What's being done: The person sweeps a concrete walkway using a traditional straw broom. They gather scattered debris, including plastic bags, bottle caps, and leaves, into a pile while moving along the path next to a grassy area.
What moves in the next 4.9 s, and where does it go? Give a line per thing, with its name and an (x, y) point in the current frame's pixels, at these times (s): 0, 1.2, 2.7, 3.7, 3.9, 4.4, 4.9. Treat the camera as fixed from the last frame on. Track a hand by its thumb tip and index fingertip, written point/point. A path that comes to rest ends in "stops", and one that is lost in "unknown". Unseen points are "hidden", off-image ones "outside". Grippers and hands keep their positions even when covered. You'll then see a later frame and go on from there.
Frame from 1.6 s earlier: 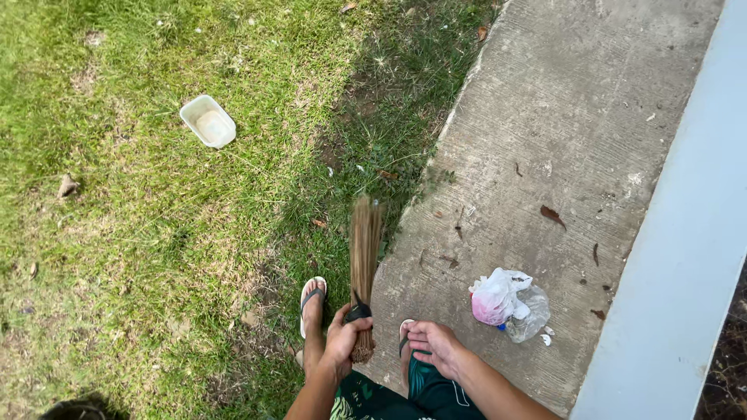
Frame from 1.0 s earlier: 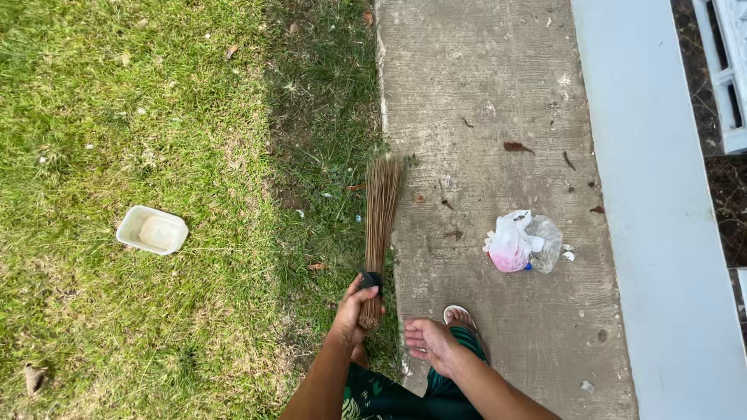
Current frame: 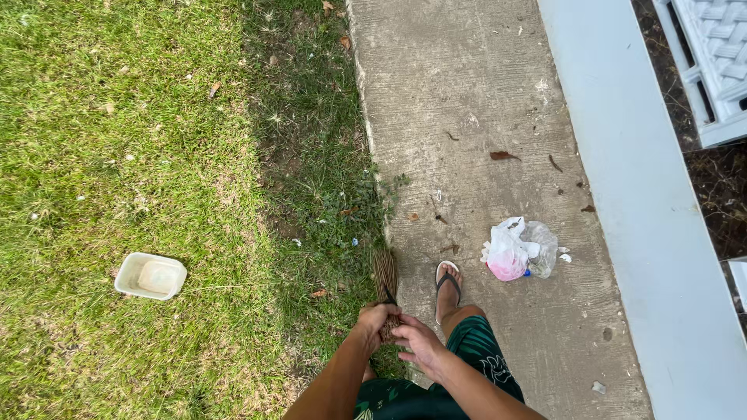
straw broom: (388, 296) (349, 243) (431, 299) (387, 281) (370, 194) (426, 257) (441, 202)
left hand: (395, 310)/(393, 304) (369, 325)/(340, 293) (408, 354)/(404, 319) (364, 290)/(371, 277) (352, 214)/(355, 198) (390, 268)/(399, 253) (417, 252)/(416, 232)
right hand: (395, 329)/(398, 316) (393, 335)/(396, 339) (404, 330)/(399, 335) (432, 306)/(424, 313) (427, 293)/(419, 299) (404, 272)/(397, 277) (414, 302)/(405, 305)

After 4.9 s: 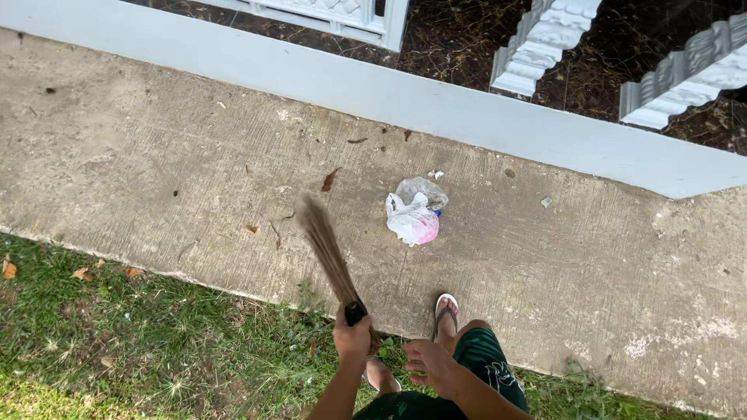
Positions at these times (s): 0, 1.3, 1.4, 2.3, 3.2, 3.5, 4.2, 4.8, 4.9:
straw broom: (336, 271) (502, 229) (507, 219) (438, 264) (385, 228) (289, 207) (427, 185) (300, 159) (335, 167)
clear plastic bag: (424, 194) (424, 194) (424, 194) (424, 194) (424, 194) (272, 146) (207, 144) stops
left hand: (368, 319)/(350, 305) (503, 260)/(483, 250) (502, 246)/(487, 236) (435, 280)/(432, 280) (377, 243)/(374, 247) (309, 228)/(298, 233) (428, 206)/(426, 205) (328, 172)/(305, 183) (363, 184)/(339, 193)
right hand: (408, 344)/(407, 350) (512, 272)/(504, 273) (522, 269)/(511, 269) (471, 276)/(464, 284) (403, 264)/(401, 272) (400, 264)/(396, 274) (429, 203)/(424, 214) (431, 183)/(432, 192) (427, 184)/(427, 193)

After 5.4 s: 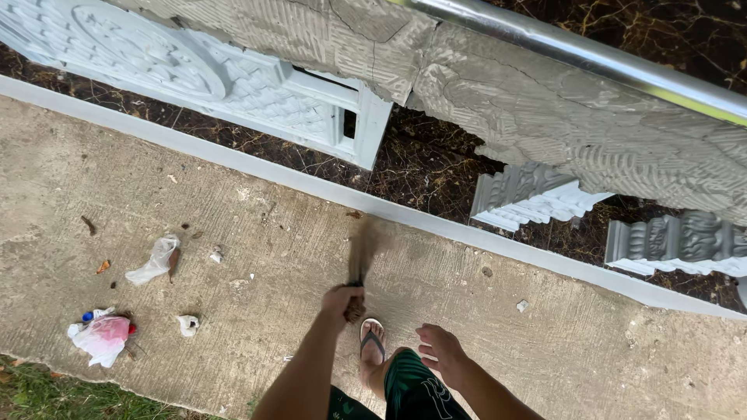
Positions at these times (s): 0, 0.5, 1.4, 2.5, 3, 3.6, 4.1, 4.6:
straw broom: (358, 271) (377, 300) (336, 402) (218, 314) (271, 283) (338, 240) (215, 204) (275, 219)
left hand: (361, 290)/(359, 289) (372, 335)/(367, 319) outside (252, 355)/(230, 346) (274, 298)/(273, 301) (329, 273)/(330, 266) (229, 225)/(224, 228) (273, 237)/(273, 229)
right hand: (420, 330)/(425, 327) (411, 337)/(415, 334) (380, 363)/(383, 356) (312, 362)/(316, 365) (285, 310)/(292, 319) (318, 260)/(319, 274) (285, 244)/(303, 250) (278, 239)/(293, 256)

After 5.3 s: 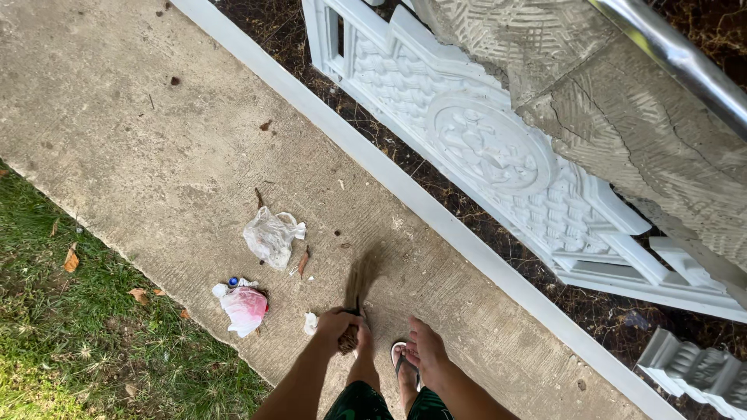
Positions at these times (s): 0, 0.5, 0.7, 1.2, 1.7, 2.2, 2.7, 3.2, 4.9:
straw broom: (356, 297) (305, 273) (317, 333) outside outside outside outside (316, 402) (240, 389)
left hand: (358, 320)/(355, 313) (340, 326)/(326, 323) (356, 367)/(348, 368) outside outside outside outside (311, 383)/(313, 378) (276, 400)/(269, 397)
right hand: (413, 319)/(414, 328) (394, 308)/(391, 315) (368, 355)/(363, 360) outside unknown

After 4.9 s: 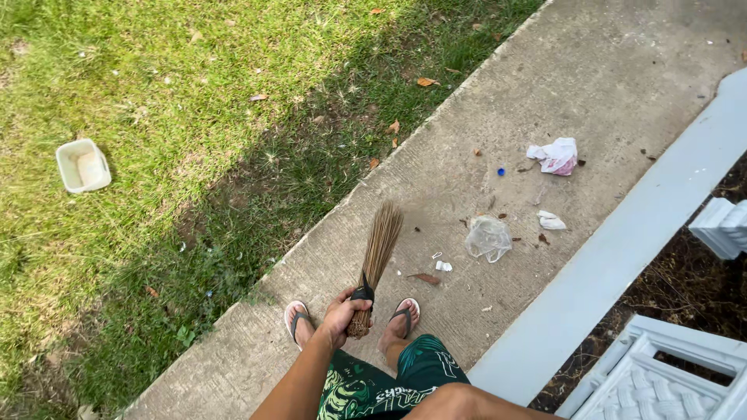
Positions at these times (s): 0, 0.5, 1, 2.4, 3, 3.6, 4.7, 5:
straw broom: (373, 268) (297, 272) (228, 295) (175, 320) (197, 287) (256, 261) (298, 155) (250, 171)
pale orange leaf: hidden hidden hidden hidden hidden hidden (339, 81) (395, 47)
left hand: (368, 305)/(360, 290) (296, 311)/(293, 301) (235, 323)/(229, 316) (194, 323)/(197, 325) (191, 321)/(193, 313) (251, 277)/(257, 282) (251, 195)/(264, 182) (211, 189)/(224, 190)

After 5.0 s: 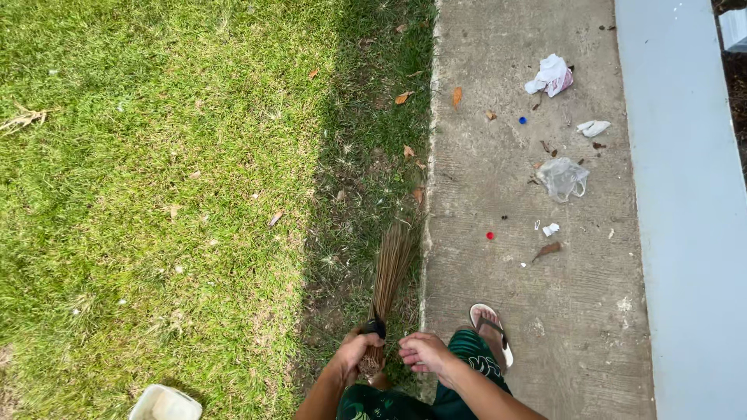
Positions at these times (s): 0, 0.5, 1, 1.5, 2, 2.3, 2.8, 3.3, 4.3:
straw broom: (388, 294) (370, 320) (376, 257) (388, 302) (373, 268) (358, 293) (359, 292) (365, 210) (384, 172)
pale orange leaf: (456, 97) (429, 124) stops
left hand: (378, 339)/(376, 330) (359, 359)/(359, 356) (374, 320)/(360, 290) (375, 323)/(375, 317) (338, 297)/(345, 278) (344, 300)/(351, 290) (340, 308)/(344, 306) (355, 252)/(348, 231) (361, 227)/(357, 216)
right hand: (406, 343)/(401, 345) (389, 342)/(384, 345) (409, 327)/(403, 331) (409, 309)/(403, 313) (364, 295)/(363, 296) (351, 295)/(354, 299) (366, 306)/(374, 312) (369, 306)/(376, 311) (354, 219)/(357, 232)

